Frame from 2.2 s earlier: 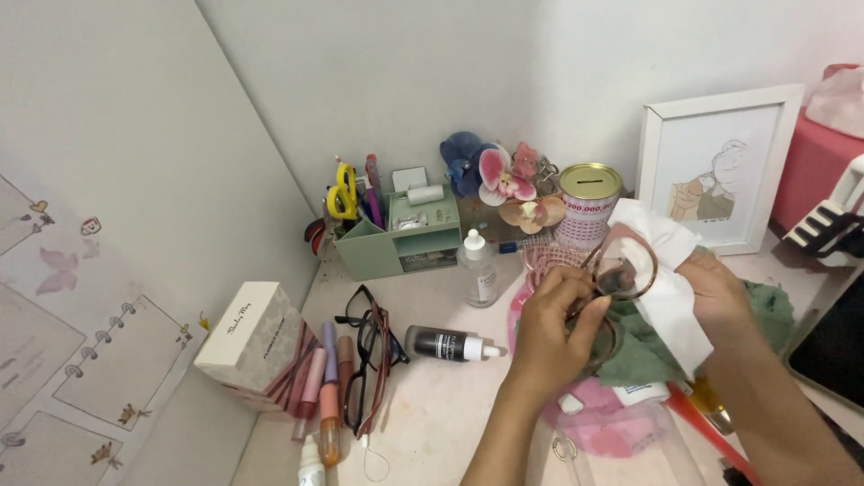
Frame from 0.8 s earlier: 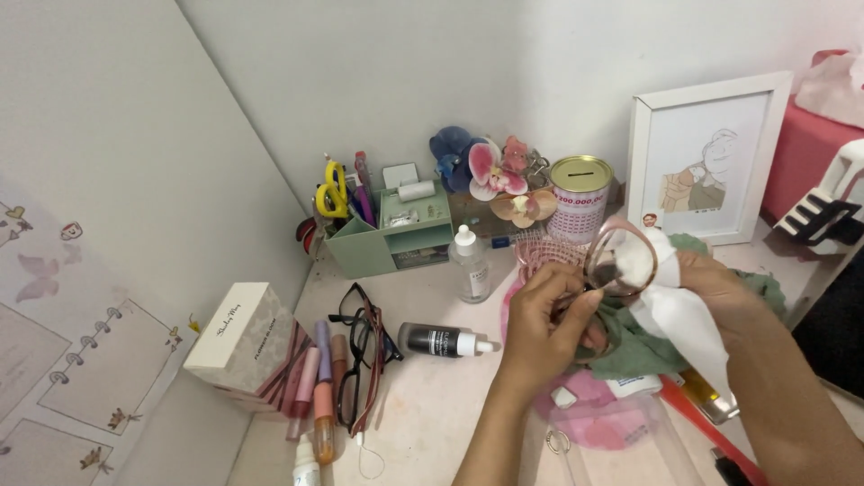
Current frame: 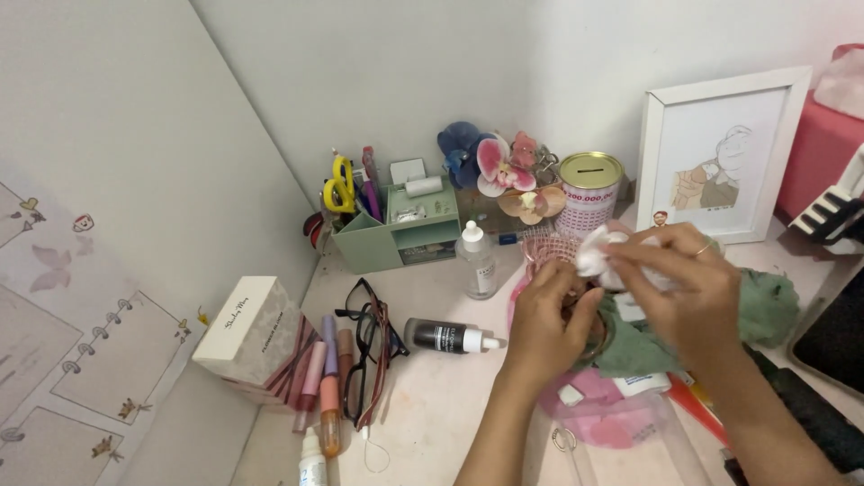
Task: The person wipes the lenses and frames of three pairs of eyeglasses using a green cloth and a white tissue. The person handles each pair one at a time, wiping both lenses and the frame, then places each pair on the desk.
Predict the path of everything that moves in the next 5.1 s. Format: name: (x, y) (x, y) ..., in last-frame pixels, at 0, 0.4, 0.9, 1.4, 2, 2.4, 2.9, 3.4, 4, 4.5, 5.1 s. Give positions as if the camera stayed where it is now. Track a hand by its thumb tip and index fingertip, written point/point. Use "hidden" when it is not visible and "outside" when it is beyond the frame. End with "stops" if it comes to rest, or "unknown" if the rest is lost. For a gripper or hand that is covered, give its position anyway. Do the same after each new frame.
round pink-brown eyeglasses: (597, 290) (599, 293) (608, 290) (584, 278) (593, 281) (589, 278) (586, 278) (601, 285) (608, 284) stops
white tissue: (605, 257) (596, 258) (648, 266) (589, 252) (585, 253) (571, 257) (571, 265) (606, 239) (641, 309) (649, 303) (663, 306)
left hand: (597, 289)/(581, 303) (604, 295)/(587, 305) (600, 288)/(584, 300) (570, 273)/(577, 281) (588, 282)/(580, 294) (576, 282)/(581, 256) (565, 279)/(576, 263) (594, 286)/(591, 289) stops
right hand: (608, 264)/(610, 244) (603, 265)/(599, 253) (659, 238)/(647, 221) (602, 257)/(592, 251) (611, 261)/(588, 256) (603, 272)/(575, 260) (604, 273)/(574, 263) (637, 252)/(612, 239) (634, 273)/(615, 264) (638, 273)/(619, 268) (643, 286)/(628, 287)

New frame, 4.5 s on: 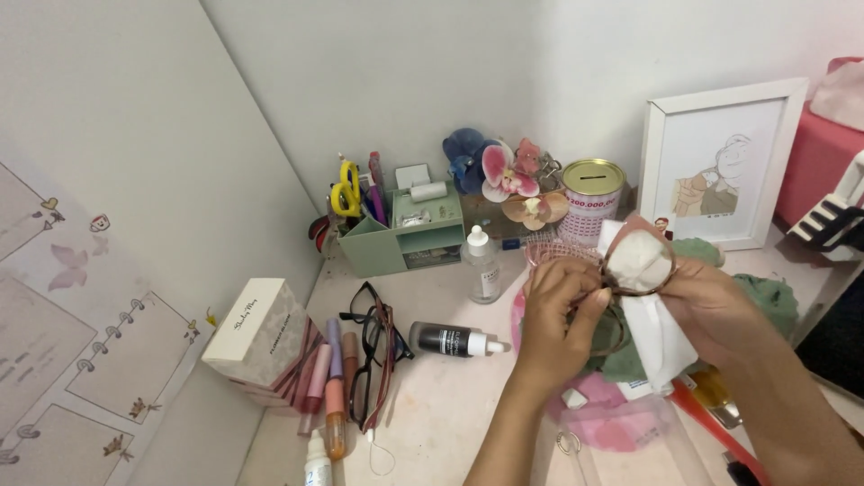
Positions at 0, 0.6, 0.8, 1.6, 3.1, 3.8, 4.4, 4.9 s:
round pink-brown eyeglasses: (614, 290) (611, 290) (607, 287) (608, 288) (556, 266) (565, 271) (556, 273) (558, 276)
white tissue: (651, 308) (664, 311) (693, 298) (669, 307) (623, 355) (622, 362) (587, 291) (582, 311)
left hand: (603, 291)/(602, 297) (599, 289)/(598, 297) (594, 287)/(593, 296) (594, 287)/(591, 296) (544, 262)/(551, 273) (554, 267)/(560, 277) (547, 268)/(551, 274) (552, 268)/(568, 264)
right hand: (639, 278)/(621, 273) (644, 290)/(629, 292) (677, 273)/(655, 264) (655, 282)/(635, 278) (595, 341)/(575, 344) (584, 341)/(579, 354) (614, 299)/(572, 286) (622, 332)/(573, 308)

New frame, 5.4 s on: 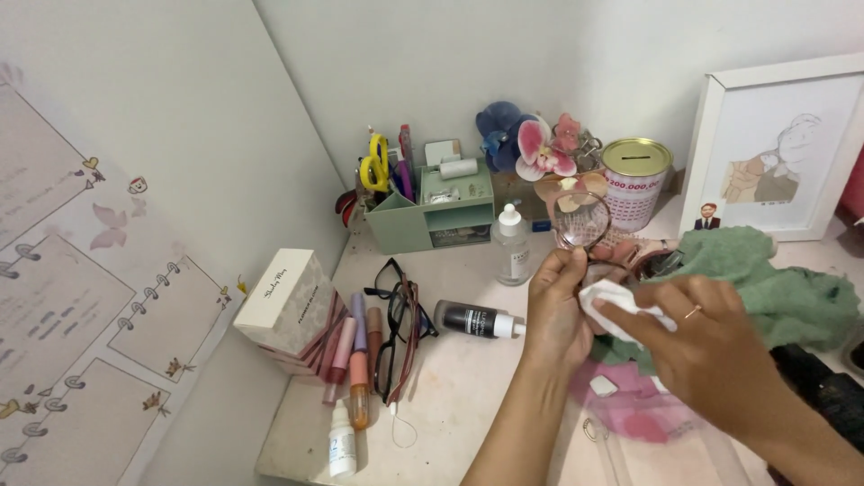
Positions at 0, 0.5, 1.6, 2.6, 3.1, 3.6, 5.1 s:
round pink-brown eyeglasses: (591, 258) (594, 259) (584, 255) (606, 259) (600, 259) (617, 262) (643, 278)
white tissue: (612, 306) (614, 292) (635, 287) (660, 344) (620, 372) (652, 361) (658, 311)
left hand: (583, 249)/(583, 260) (590, 253)/(584, 268) (578, 248)/(573, 267) (600, 252)/(600, 270) (590, 251)/(590, 272) (612, 256)/(615, 275) (632, 275)/(632, 294)
right hand: (647, 319)/(603, 305) (651, 314)/(610, 282) (675, 295)/(625, 285) (648, 319)/(631, 313) (605, 354)/(603, 343) (646, 332)/(633, 309) (662, 290)/(659, 273)

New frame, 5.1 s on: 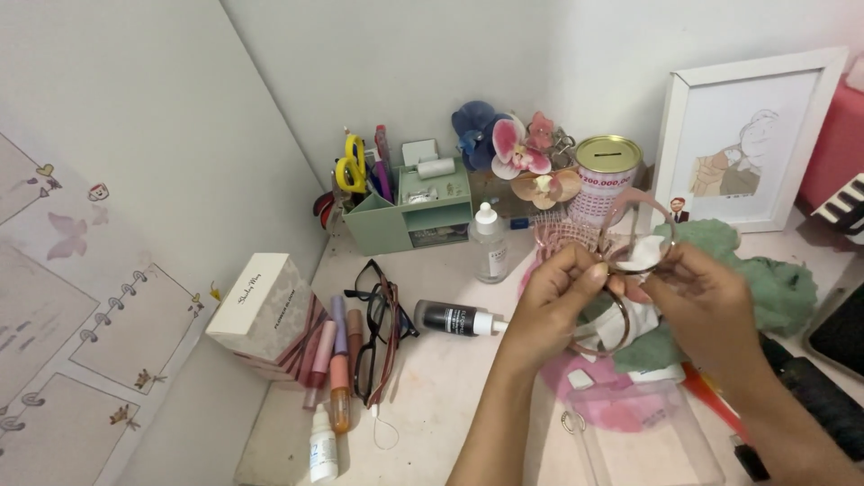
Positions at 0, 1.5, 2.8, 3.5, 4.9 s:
round pink-brown eyeglasses: (618, 271) (426, 402) (391, 419) (342, 169) (362, 163)
white tissue: (635, 304) (552, 447) outside (414, 222) (417, 228)
left hand: (606, 269)/(607, 288) (393, 438)/(399, 438) (368, 459)/(380, 385) (387, 311)/(360, 278) (430, 346)/(415, 310)
right hand: (638, 283)/(634, 266) (425, 348)/(413, 309) (411, 448)/(402, 417) (340, 183)/(347, 172) (368, 183)/(375, 165)

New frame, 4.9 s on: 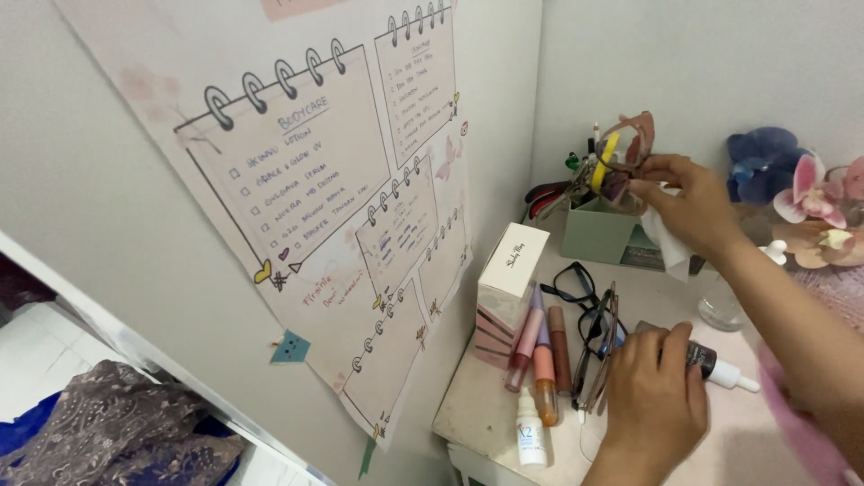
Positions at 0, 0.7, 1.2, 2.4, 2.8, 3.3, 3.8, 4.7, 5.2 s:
round pink-brown eyeglasses: (622, 162) (586, 205) (577, 223) stops
white tissue: (668, 243) (618, 270) hidden (790, 392) outside outside (856, 349) outside outside
black eyeglasses with red arms: (595, 351) (595, 351) (595, 351) (681, 324) (792, 390) (817, 311) (829, 341) (834, 360) (842, 359)
left hand: (696, 370)/(688, 327) (692, 368)/(683, 327) (691, 369)/(683, 335) (678, 331)/(675, 344) (811, 389)/(825, 354) (800, 336)/(792, 290) (816, 360)/(818, 355) (836, 366)/(830, 376) (837, 369)/(828, 375)
right hand: (632, 184)/(638, 167) (587, 211)/(597, 212) (576, 236)/(598, 229) (778, 338)/(745, 305) outside outside (848, 354)/(842, 339) outside outside

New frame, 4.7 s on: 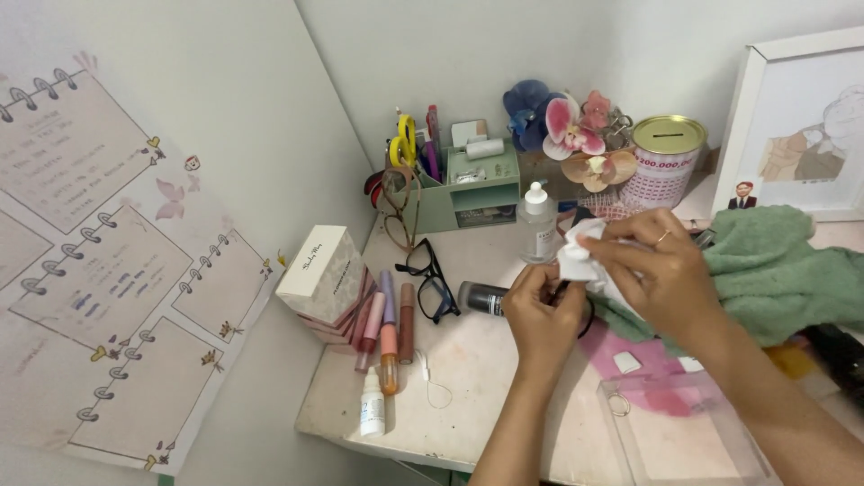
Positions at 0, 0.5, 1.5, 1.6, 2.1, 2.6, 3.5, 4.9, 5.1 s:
white tissue: (589, 259) (606, 245) (633, 276) (654, 275) (688, 281) (646, 347) (657, 316) (591, 310) (583, 312)
black eyeglasses with red arms: (572, 277) (579, 273) (600, 276) (605, 273) (584, 269) (568, 265) (582, 265) (546, 260) (547, 259)
left hand: (574, 281)/(571, 290) (578, 282)/(572, 290) (599, 284)/(601, 279) (611, 288)/(612, 282) (586, 272)/(571, 296) (564, 260)/(580, 271) (575, 261)/(589, 278) (535, 251)/(580, 252) (540, 253)/(590, 248)
right hand: (596, 253)/(580, 242) (614, 237)/(599, 228) (629, 274)/(619, 264) (637, 275)/(625, 258) (661, 266)/(644, 252) (602, 326)/(589, 316) (613, 304)/(595, 295) (579, 296)/(569, 286) (564, 302)/(556, 297)

